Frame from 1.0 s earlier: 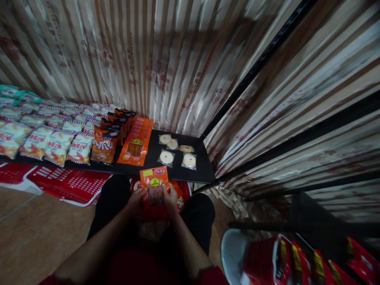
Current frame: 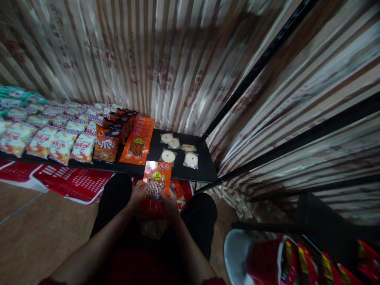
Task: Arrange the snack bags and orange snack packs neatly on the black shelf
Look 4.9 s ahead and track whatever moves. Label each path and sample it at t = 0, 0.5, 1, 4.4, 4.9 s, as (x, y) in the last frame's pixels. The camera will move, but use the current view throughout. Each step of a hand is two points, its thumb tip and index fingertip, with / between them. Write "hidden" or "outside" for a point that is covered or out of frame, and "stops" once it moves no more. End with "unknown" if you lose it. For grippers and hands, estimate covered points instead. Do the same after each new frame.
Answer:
orange snack stick pack: (156, 187) (157, 184) (156, 184) (141, 186) (136, 174)
right hand: (161, 190)/(158, 187) (160, 188)/(159, 185) (156, 190)/(155, 185) (151, 178)/(151, 180) (145, 173)/(145, 171)

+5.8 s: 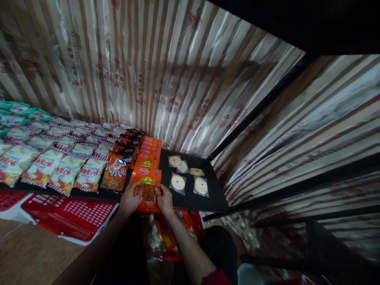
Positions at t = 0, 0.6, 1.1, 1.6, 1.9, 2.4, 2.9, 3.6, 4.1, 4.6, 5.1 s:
orange snack stick pack: (147, 190) (147, 182) (147, 180) (148, 180) (147, 179) (147, 178) (146, 180) stops
left hand: (139, 189)/(141, 184) (140, 185)/(141, 181) (142, 183)/(141, 178) (145, 183)/(146, 178) (149, 178)/(151, 176) (151, 173)/(151, 166) stops
right hand: (157, 189)/(155, 185) (155, 181)/(153, 178) (156, 180)/(153, 176) (156, 180)/(153, 176) (155, 179)/(152, 176) (154, 178)/(152, 175) (153, 179)/(152, 175) (155, 180)/(153, 176) stops

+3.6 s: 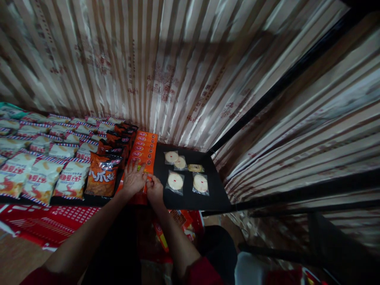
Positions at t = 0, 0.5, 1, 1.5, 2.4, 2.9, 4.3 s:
right hand: (149, 180)/(147, 176) (150, 182)/(146, 177) (149, 182)/(147, 175) (149, 182)/(146, 175) (145, 181)/(145, 173) (146, 181)/(146, 173) (165, 218)/(160, 208)

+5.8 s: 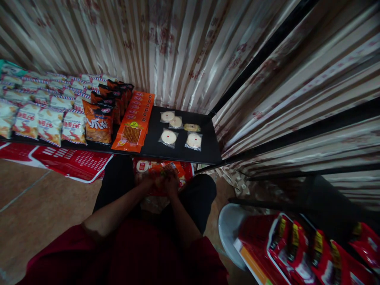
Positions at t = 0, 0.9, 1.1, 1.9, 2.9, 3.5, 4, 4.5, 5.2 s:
orange snack stick pack: (163, 172) (165, 172) (166, 172) (167, 172) (165, 178) (161, 174) (157, 170) (154, 166) (151, 161)
right hand: (168, 179)/(166, 176) (165, 180)/(161, 178) (164, 180)/(160, 176) (165, 178)/(167, 166) (169, 170)/(169, 173) (171, 164)/(169, 169) (169, 159)/(166, 165) (167, 158)/(163, 160) (158, 165)/(159, 160)

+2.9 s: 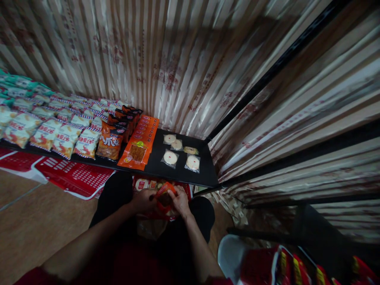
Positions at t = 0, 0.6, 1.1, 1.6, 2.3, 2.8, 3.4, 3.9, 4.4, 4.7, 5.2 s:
orange snack stick pack: (166, 198) (163, 193) (160, 189) (157, 185) (155, 180) (158, 180) (160, 183) (156, 183) (150, 184) (147, 182) (146, 182)
left hand: (157, 199)/(157, 202) (154, 182)/(151, 184) (154, 180)/(153, 181) unknown
right hand: (169, 190)/(169, 193) (172, 183)/(170, 188) (171, 179)/(168, 184) (169, 177)/(165, 180) (162, 183)/(162, 179) (161, 186)/(163, 179) (160, 188)/(163, 182) (153, 191)/(159, 179) (147, 194)/(151, 179) (148, 198)/(147, 182) (141, 199)/(146, 184)

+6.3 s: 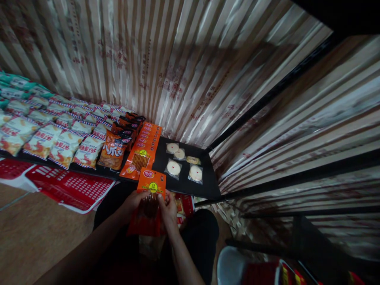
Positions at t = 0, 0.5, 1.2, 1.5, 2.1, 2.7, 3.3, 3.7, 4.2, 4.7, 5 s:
orange snack stick pack: (149, 202) (146, 198) (141, 190) (139, 182) (140, 177) (140, 171) stops
left hand: (154, 191)/(157, 194) (149, 187)/(152, 190) (143, 178)/(143, 179) unknown
right hand: (161, 195)/(162, 189) (159, 189)/(161, 188) (153, 183)/(154, 179) (151, 177)/(156, 169) (150, 171)/(150, 166) (150, 166)/(150, 161) (150, 163)/(150, 159) (150, 163)/(150, 158) (150, 163)/(149, 158) (151, 165)/(152, 159) (151, 166)/(152, 160)

